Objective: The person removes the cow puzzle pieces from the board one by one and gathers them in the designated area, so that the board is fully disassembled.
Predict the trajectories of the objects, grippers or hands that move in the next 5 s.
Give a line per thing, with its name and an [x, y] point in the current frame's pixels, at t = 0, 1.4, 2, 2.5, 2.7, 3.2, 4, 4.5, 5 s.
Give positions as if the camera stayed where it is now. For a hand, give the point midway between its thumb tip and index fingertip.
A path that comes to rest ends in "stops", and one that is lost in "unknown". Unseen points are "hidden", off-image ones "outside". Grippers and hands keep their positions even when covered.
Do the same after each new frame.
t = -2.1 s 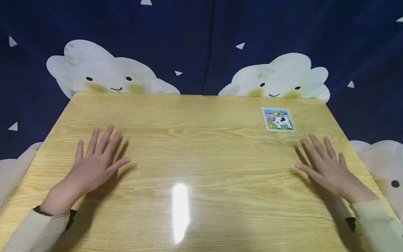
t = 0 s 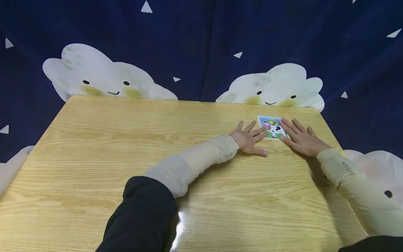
square cow puzzle board: [273, 128] [257, 137] [241, 144] [234, 147] [231, 149] [221, 153] [213, 157] [207, 160] [204, 166]
left hand: [271, 142] [253, 154] [237, 164] [229, 168] [225, 171] unknown
right hand: [283, 130] [267, 138] unknown

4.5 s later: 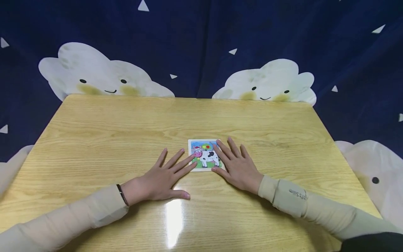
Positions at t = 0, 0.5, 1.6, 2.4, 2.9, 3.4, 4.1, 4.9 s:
blue corner piece with cow's head: [196, 146] [196, 146] [196, 146] [196, 146] [196, 146] [192, 153] [192, 152] [218, 144]
right hand: [215, 157] [215, 162] [218, 154] [195, 146] [193, 146] [193, 145] [192, 145] [219, 140]

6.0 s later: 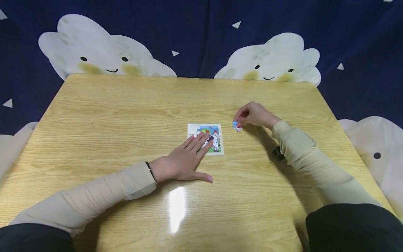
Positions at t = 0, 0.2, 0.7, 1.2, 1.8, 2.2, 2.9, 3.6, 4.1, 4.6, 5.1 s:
blue edge piece with yellow and red pattern: [205, 130] [205, 130] [205, 130] [205, 130] [205, 130] [205, 130] [205, 130] [205, 128] [225, 122] [254, 124] [256, 125]
right hand: [238, 123] [238, 122] [219, 122] [206, 125] [205, 125] [206, 125] [206, 124] [206, 123] [227, 117] [256, 120] [256, 120]

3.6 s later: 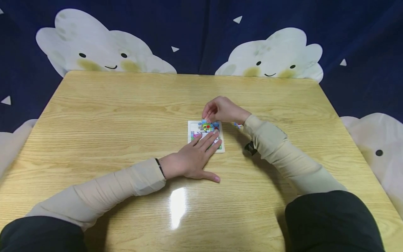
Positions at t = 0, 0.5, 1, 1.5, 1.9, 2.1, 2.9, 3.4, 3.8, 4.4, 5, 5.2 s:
blue edge piece with yellow and red pattern: [205, 125] [226, 119] [255, 121] [257, 122] stops
blue corner piece with red roof: [215, 127] [215, 127] [215, 127] [215, 127] [215, 127] [215, 127] [215, 127] [215, 126] [215, 127] [232, 123] [272, 122] [277, 123]
right hand: [207, 120] [228, 114] [257, 117] [258, 118] [258, 118] [259, 117] [222, 121] [218, 122] [218, 122] [235, 117] [276, 118] [279, 119]

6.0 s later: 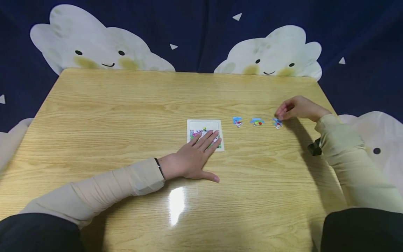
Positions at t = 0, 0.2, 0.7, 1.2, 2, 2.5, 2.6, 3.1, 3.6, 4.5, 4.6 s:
pink cow snout puzzle piece: [195, 134] [195, 134] [195, 134] [195, 134] [196, 134] [198, 132] [201, 131] [226, 130] [240, 132] stops
right hand: [280, 116] [274, 115] [232, 121] [200, 128] [199, 129] [201, 129] [203, 127] [227, 126] [242, 130] [241, 130] [238, 130]

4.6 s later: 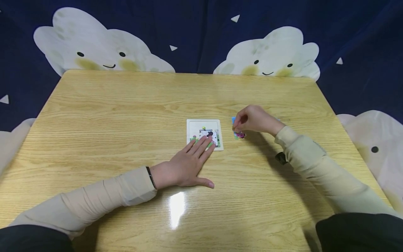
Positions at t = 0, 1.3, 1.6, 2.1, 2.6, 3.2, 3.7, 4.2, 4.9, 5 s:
white cow body puzzle piece: [204, 133] [204, 132] [204, 131] [205, 130] [209, 124] [235, 124] [258, 132] [259, 136] stops
right hand: [237, 129] [206, 125] [206, 127] [206, 127] [208, 121] [238, 117] [259, 126] [259, 131] [240, 128] [233, 127]

